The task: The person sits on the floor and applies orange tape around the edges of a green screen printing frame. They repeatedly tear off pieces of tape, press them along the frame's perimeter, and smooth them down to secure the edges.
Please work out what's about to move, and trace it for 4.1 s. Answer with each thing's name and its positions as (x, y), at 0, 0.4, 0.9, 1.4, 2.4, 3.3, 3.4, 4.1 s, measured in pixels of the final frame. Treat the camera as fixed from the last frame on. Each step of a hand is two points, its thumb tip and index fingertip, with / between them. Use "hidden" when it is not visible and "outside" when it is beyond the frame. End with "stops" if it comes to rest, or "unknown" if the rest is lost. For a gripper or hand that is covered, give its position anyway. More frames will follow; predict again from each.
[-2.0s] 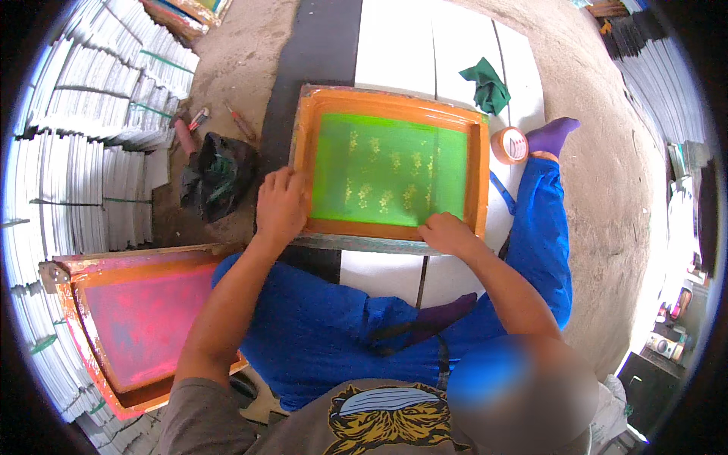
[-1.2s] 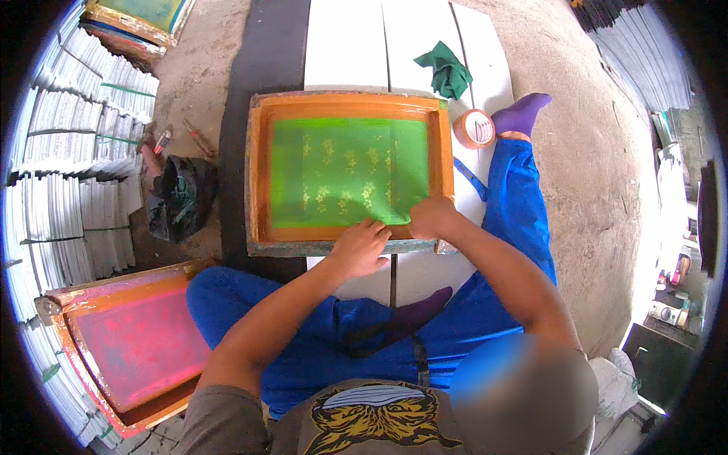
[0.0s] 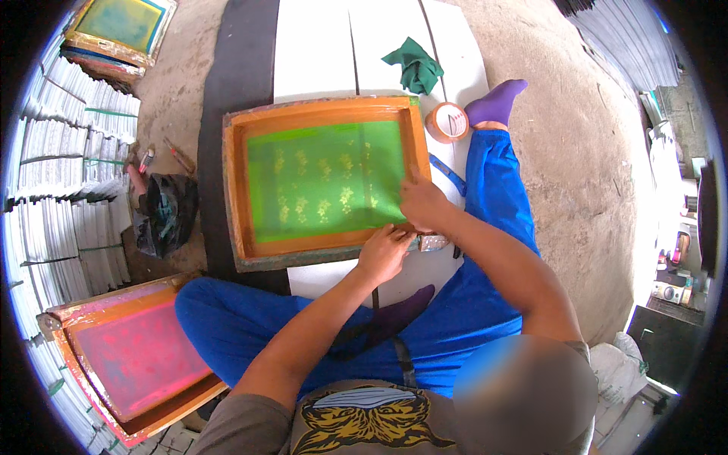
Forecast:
left hand: (405, 254)/(414, 231) (409, 254)/(418, 231) (401, 254)/(404, 234) (403, 253)/(403, 235) (346, 259)/(340, 243) (247, 228)/(232, 224) (250, 230)/(235, 227) (255, 233)/(240, 234)
right hand: (417, 216)/(419, 211) (418, 219)/(420, 215) (423, 229)/(426, 225) (421, 231)/(428, 232) (376, 235)/(387, 236) (276, 267)/(280, 242) (274, 267)/(278, 242) (273, 260)/(268, 239)

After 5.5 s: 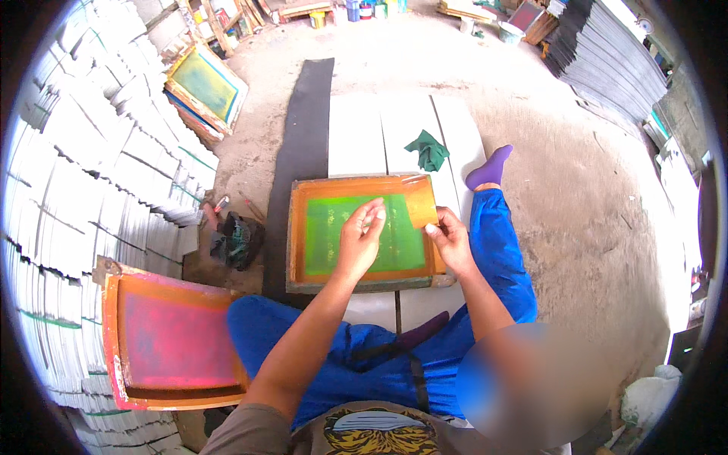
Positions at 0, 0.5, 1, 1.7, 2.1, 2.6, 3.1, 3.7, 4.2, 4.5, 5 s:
roll of orange tape: (421, 202) (368, 243) (364, 247) (364, 243) (360, 243) (360, 242) (360, 242) (358, 247) (354, 249) (361, 250) (356, 264)
left hand: (381, 212)/(378, 201) (348, 224)/(352, 207) (354, 234)/(349, 215) (361, 230)/(348, 216) (359, 229)/(344, 216) (361, 229)/(342, 219) (360, 228)/(342, 220) (344, 232)/(336, 227) (345, 236)/(332, 231) (339, 239)/(342, 238) (370, 262)/(360, 247)
right hand: (426, 227)/(425, 220) (394, 257)/(395, 232) (384, 253)/(385, 241) (380, 261)/(386, 251) (380, 259)/(381, 249) (385, 257)/(384, 244) (385, 251)/(386, 245) (377, 251)/(387, 243) (377, 246)/(381, 247) (390, 240)/(392, 244) (373, 244)/(378, 244)

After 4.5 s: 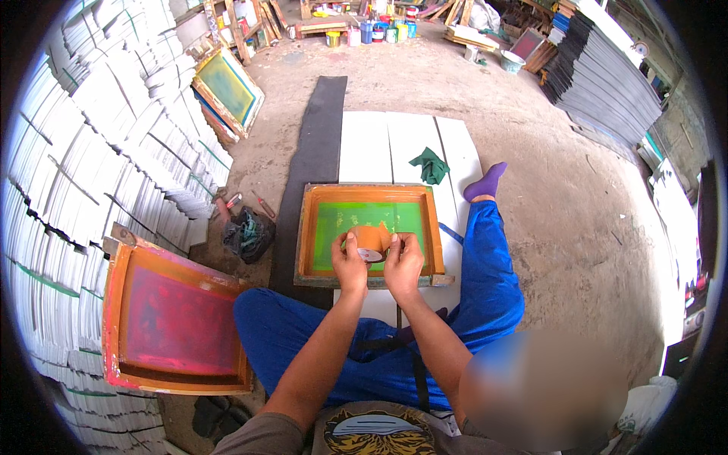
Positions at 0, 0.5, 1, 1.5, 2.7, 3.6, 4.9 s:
roll of orange tape: (371, 242) (366, 253) (367, 251) (380, 255) (381, 258) (425, 291) (447, 283)
strip of orange tape: hidden hidden hidden hidden (357, 262) (381, 292) (373, 271)
left hand: (350, 233)/(351, 235) (377, 256)/(369, 241) (367, 243)/(365, 237) (364, 240)/(364, 242) (353, 261)/(351, 267) (352, 286)/(351, 292) (305, 262)/(302, 267)
right hand: (396, 235)/(397, 240) (382, 237)/(386, 238) (370, 244)/(379, 235) (378, 275)/(385, 244) (386, 275)/(388, 257) (422, 310)/(424, 285) (452, 283)/(453, 268)

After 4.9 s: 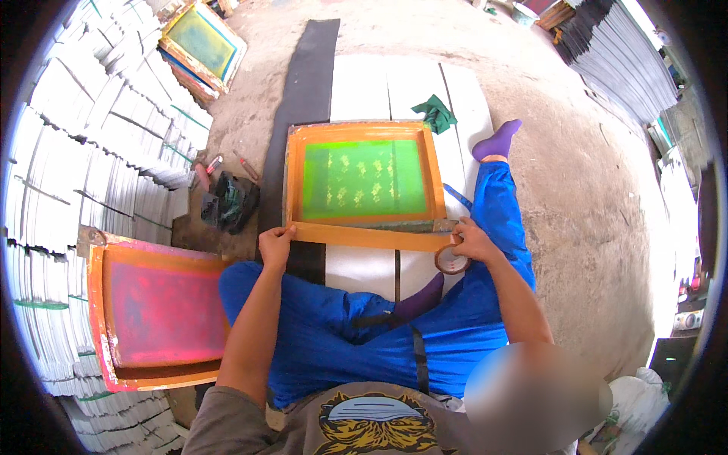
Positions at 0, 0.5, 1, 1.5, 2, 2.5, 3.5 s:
roll of orange tape: (452, 256) (450, 245) (463, 239) (460, 241) (460, 238) (466, 238) (466, 238)
blue utility knife: (457, 196) (457, 196) (457, 196) (457, 196) (457, 196) (457, 196) (455, 178)
right hand: (455, 252)/(457, 235) (448, 256)/(453, 232) (457, 258)/(463, 232) (456, 258)/(458, 237) (454, 252)/(454, 239) (433, 262)/(437, 232) (458, 192)/(462, 190)

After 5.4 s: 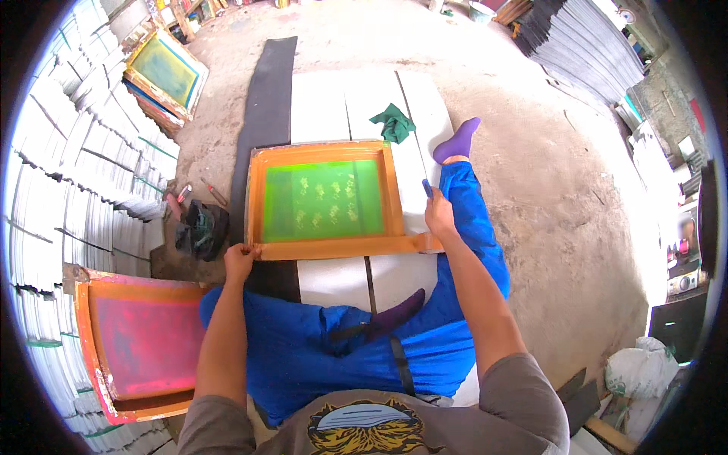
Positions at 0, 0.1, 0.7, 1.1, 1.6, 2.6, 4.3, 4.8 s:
roll of orange tape: (430, 242) (430, 242) (430, 242) (432, 241) (426, 188) (428, 178) stops
right hand: (429, 204)/(431, 195) (428, 197)/(429, 186) (416, 217)/(428, 218) (420, 246)/(428, 237) (430, 193)/(431, 186) (395, 242)/(397, 237) (412, 224)/(414, 220) (409, 228)/(411, 226)

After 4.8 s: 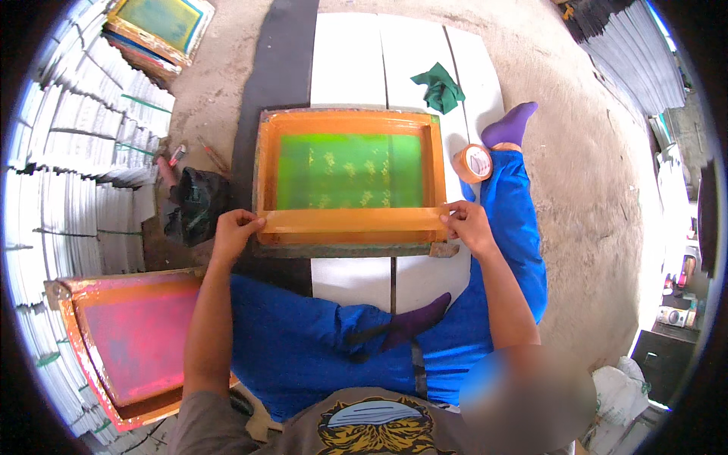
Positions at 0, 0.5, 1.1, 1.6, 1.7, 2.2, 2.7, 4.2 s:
strip of orange tape: (353, 221) (355, 225) (349, 232) (349, 234) (349, 234) (351, 243) stops
left hand: (263, 220)/(258, 222) (263, 226)/(257, 227) (262, 232)/(256, 231) (263, 231)/(253, 220) (263, 232)/(254, 220) (266, 244)/(265, 238) stops
right hand: (443, 217)/(444, 214) (443, 225)/(444, 221) (442, 230)/(443, 224) (438, 235)/(439, 232) (437, 236)/(438, 234) (437, 242)/(434, 241) (435, 246)/(432, 245) (435, 248)/(435, 247)

